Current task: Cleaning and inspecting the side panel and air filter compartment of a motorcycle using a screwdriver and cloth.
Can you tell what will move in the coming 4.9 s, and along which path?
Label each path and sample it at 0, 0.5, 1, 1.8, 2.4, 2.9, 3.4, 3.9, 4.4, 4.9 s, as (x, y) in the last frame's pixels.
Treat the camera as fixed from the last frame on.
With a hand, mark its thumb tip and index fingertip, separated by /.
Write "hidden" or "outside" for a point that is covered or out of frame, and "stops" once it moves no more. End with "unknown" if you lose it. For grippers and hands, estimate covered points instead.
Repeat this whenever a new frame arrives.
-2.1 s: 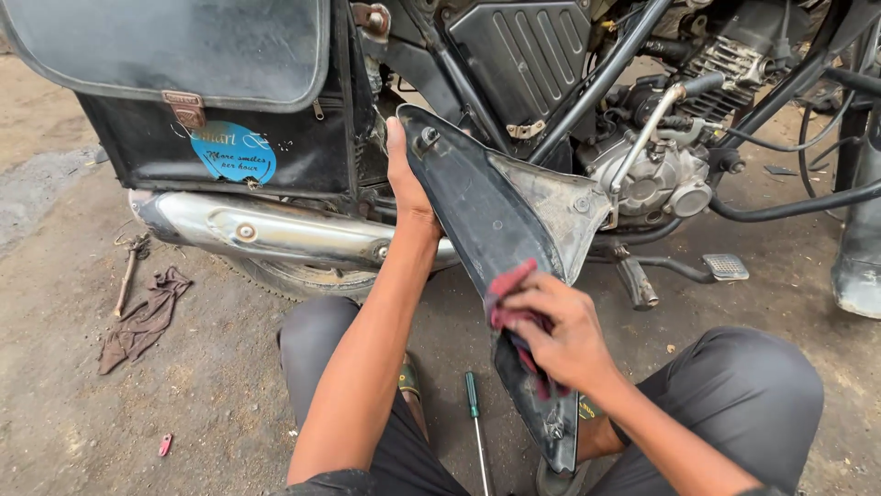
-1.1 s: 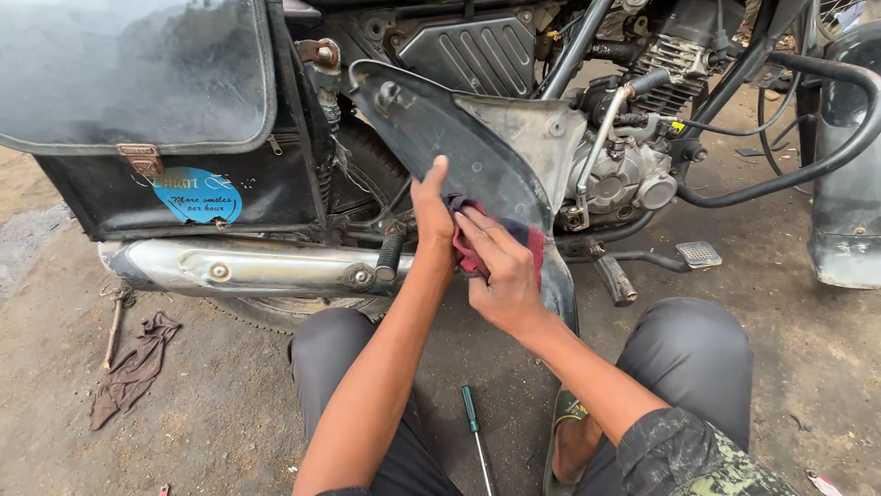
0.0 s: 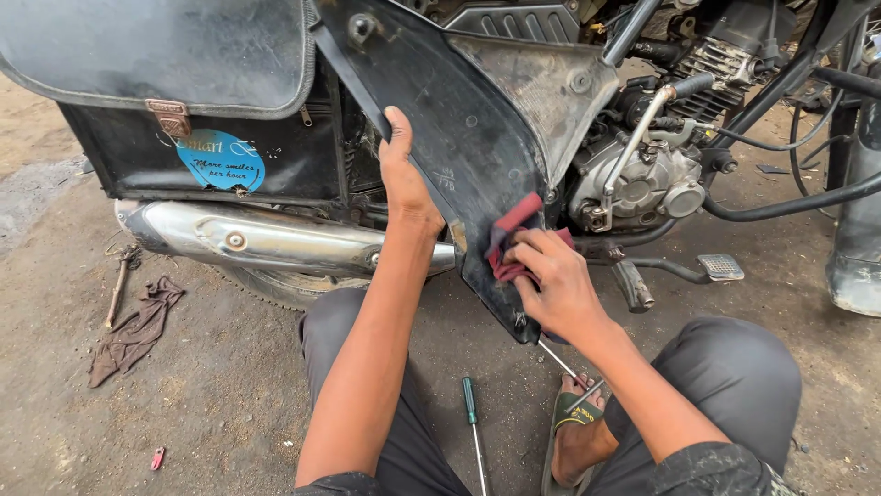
black plastic motorcycle side panel: (468, 149) (427, 133) (461, 137) (393, 135) (385, 123) (400, 133) (410, 136) (424, 156) (481, 175) (446, 147)
red and navy cloth: (515, 241) (511, 247) (534, 248) (562, 239) (519, 265) (565, 206) (514, 255) (502, 308) (553, 234) (490, 302)
left hand: (392, 105)/(426, 98) (340, 107)/(363, 91) (403, 124)/(403, 107) (307, 136)/(313, 130) (310, 129)/(316, 138) (302, 128)/(323, 131) (330, 119)/(346, 114) (350, 108)/(374, 110) (425, 113)/(441, 111) (380, 102)/(397, 97)
right hand: (518, 279)/(513, 258) (493, 292)/(504, 279) (508, 261)/(524, 250) (558, 245)/(568, 241) (527, 254)/(518, 228) (582, 220)/(585, 194) (538, 296)/(519, 256) (521, 309)/(505, 281) (582, 231)/(571, 197) (513, 313)/(488, 289)

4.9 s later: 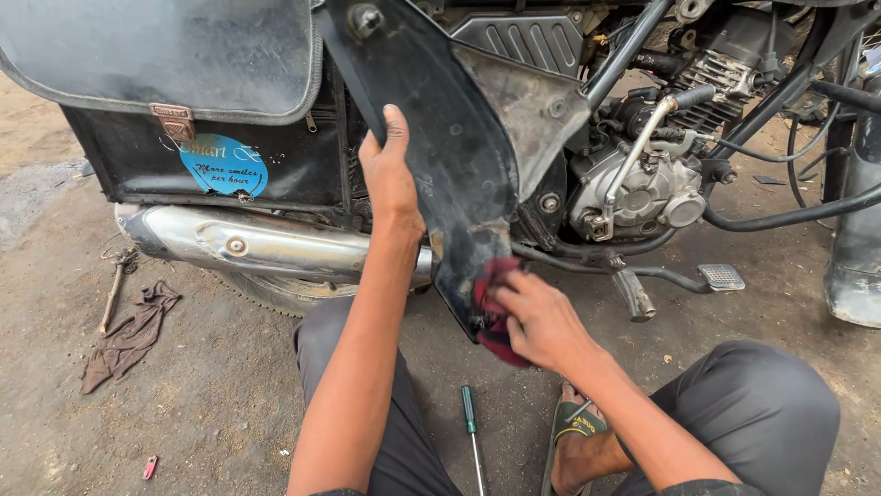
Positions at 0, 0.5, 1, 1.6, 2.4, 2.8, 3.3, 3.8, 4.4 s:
black plastic motorcycle side panel: (454, 152) (490, 187) (565, 312) (520, 272) (524, 294) (516, 295) (539, 276) (534, 273) (526, 310)
red and navy cloth: (496, 306) (608, 190) (574, 195) (586, 217) (589, 214) (567, 259) (586, 248) (567, 239) (570, 236)
left hand: (391, 106)/(405, 102) (429, 122)/(443, 116) (534, 216)/(528, 197) (508, 199)/(504, 176) (500, 278)/(525, 201) (493, 276)/(528, 203) (507, 274)/(534, 199) (509, 277)/(524, 204) (506, 285)/(528, 211)
right hand: (518, 317)/(494, 293) (613, 204)/(633, 178) (557, 209)/(551, 175) (593, 226)/(594, 193) (580, 222)/(573, 194) (564, 244)/(550, 238) (579, 227)/(593, 215) (563, 223)/(575, 208) (576, 226)/(577, 222)

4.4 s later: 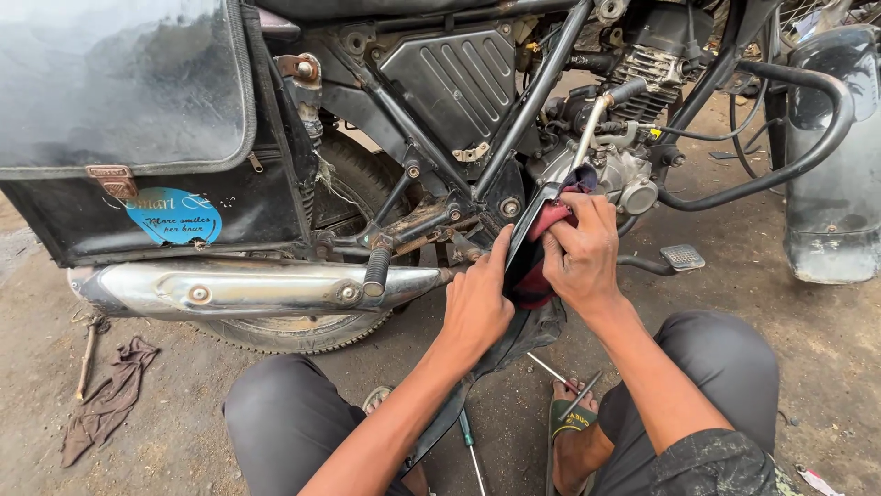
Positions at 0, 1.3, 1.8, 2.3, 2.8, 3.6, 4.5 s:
black plastic motorcycle side panel: (515, 317) (536, 319) (536, 317) (521, 315) (515, 300) (520, 312) (530, 289)
red and navy cloth: (545, 241) (559, 258) (567, 286) (551, 269) (648, 242) (582, 275) (608, 267)
left hand: (493, 295)/(503, 222) (515, 300)/(523, 230) (515, 302)/(525, 230) (500, 288)/(517, 221) (484, 272)/(495, 221) (492, 292)/(512, 250) (501, 269)/(515, 218)
right hand: (549, 230)/(549, 226) (572, 227)/(574, 229) (572, 227)/(578, 229) (565, 241)/(552, 229) (700, 183)/(690, 171) (580, 227)/(559, 200) (628, 192)/(616, 176)

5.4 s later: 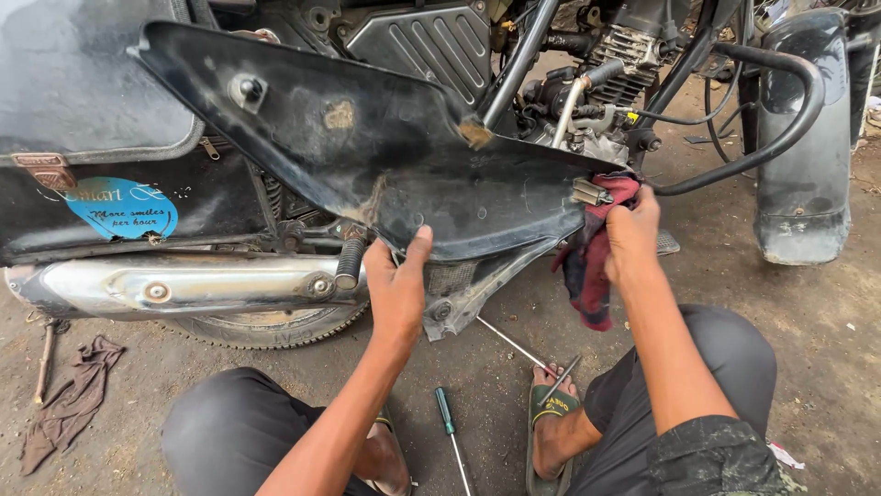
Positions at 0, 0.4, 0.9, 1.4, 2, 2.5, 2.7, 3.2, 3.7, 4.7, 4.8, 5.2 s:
black plastic motorcycle side panel: (406, 179) (431, 187) (418, 185) (416, 194) (418, 190) (435, 199) (431, 196) (453, 212) (435, 185) (470, 179) (469, 173) (495, 195)
red and navy cloth: (595, 248) (576, 239) (518, 259) (635, 163) (488, 252) (525, 206) (485, 224) (590, 178) (492, 244) (471, 230) (460, 231) (458, 243)
left hand: (422, 233)/(423, 230) (447, 242)/(448, 248) (442, 237)/(438, 231) (419, 227)/(421, 230) (378, 226)/(418, 218) (383, 227)/(401, 219) (386, 227)/(401, 226) (406, 229)/(413, 237) (391, 225)/(406, 231) (371, 222)/(350, 214) (371, 221)/(345, 216) (381, 233)/(358, 220)
right hand: (601, 205)/(614, 173) (607, 196)/(606, 185) (519, 221)/(530, 205) (660, 142)/(675, 140) (462, 279)/(446, 251) (508, 232)/(509, 214) (485, 296)/(472, 242) (569, 189)/(608, 156) (468, 282)/(462, 248) (428, 284)/(429, 241) (422, 287)/(415, 246) (452, 282)/(452, 243)

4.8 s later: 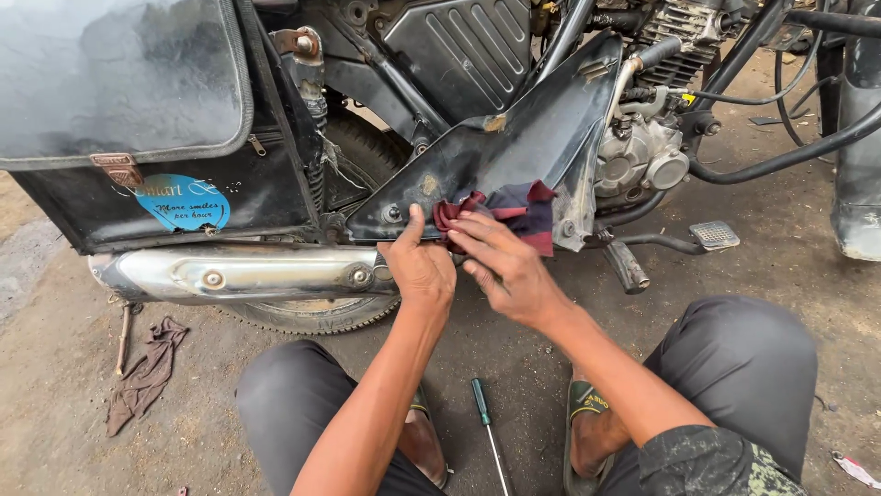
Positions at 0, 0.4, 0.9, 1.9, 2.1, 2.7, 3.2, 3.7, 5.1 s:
black plastic motorcycle side panel: (512, 158) (539, 181) (516, 174) (491, 186) (471, 177) (455, 160) (453, 151) (443, 143) (418, 141)
red and navy cloth: (502, 216) (501, 229) (604, 177) (519, 252) (580, 225) (548, 237) (489, 285) (531, 212) (540, 255)
left hand: (415, 209)/(391, 204) (424, 220)/(403, 208) (385, 183)/(372, 171) (443, 196)/(443, 188) (428, 192)/(413, 175) (430, 190)/(410, 177) (428, 181)/(400, 175) (418, 179)/(386, 175) (389, 180)/(346, 166)
right hand: (464, 272)/(457, 232) (495, 268)/(495, 230) (580, 228)/(603, 172) (525, 255)/(522, 235) (579, 226)/(586, 198) (567, 256)/(548, 236) (521, 303)/(505, 287) (501, 273)/(531, 218) (567, 254)/(546, 248)

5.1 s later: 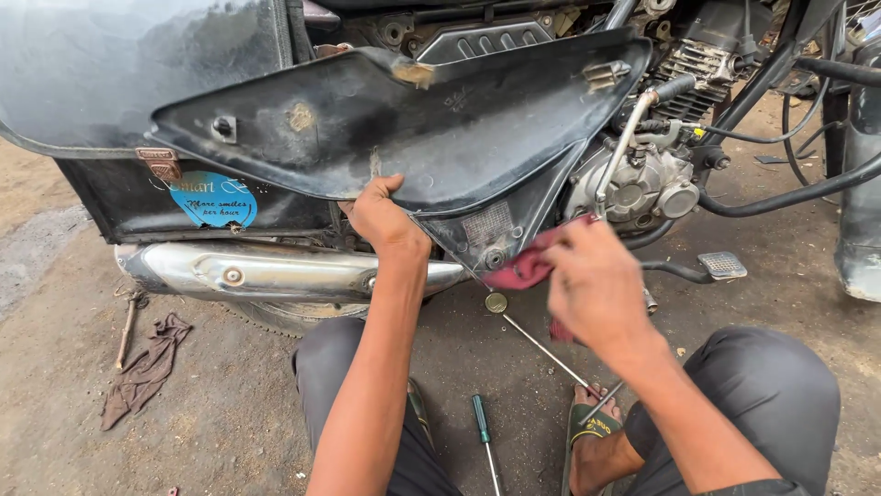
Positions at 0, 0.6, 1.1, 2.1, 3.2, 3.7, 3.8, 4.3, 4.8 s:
black plastic motorcycle side panel: (427, 145) (439, 155) (449, 155) (435, 154) (480, 163) (492, 176) (493, 173) (518, 208) (525, 218)
red and navy cloth: (537, 265) (488, 267) (481, 256) (523, 327) (519, 208) (582, 214) (552, 217) (607, 192) (505, 277)
left hand: (395, 179)/(354, 162) (418, 191)/(368, 172) (420, 184)/(377, 178) (412, 185)/(362, 190) (452, 202)/(417, 185) (448, 194)/(418, 181) (453, 194)/(424, 182) (446, 170)/(464, 171) (434, 169)/(459, 165)
right hand: (563, 266)/(544, 258) (515, 278)/(497, 263) (503, 275)/(490, 258) (514, 270)/(514, 259) (499, 266)/(528, 215) (588, 219)/(607, 200) (550, 236)/(567, 181) (595, 202)/(612, 195) (522, 283)/(515, 272)

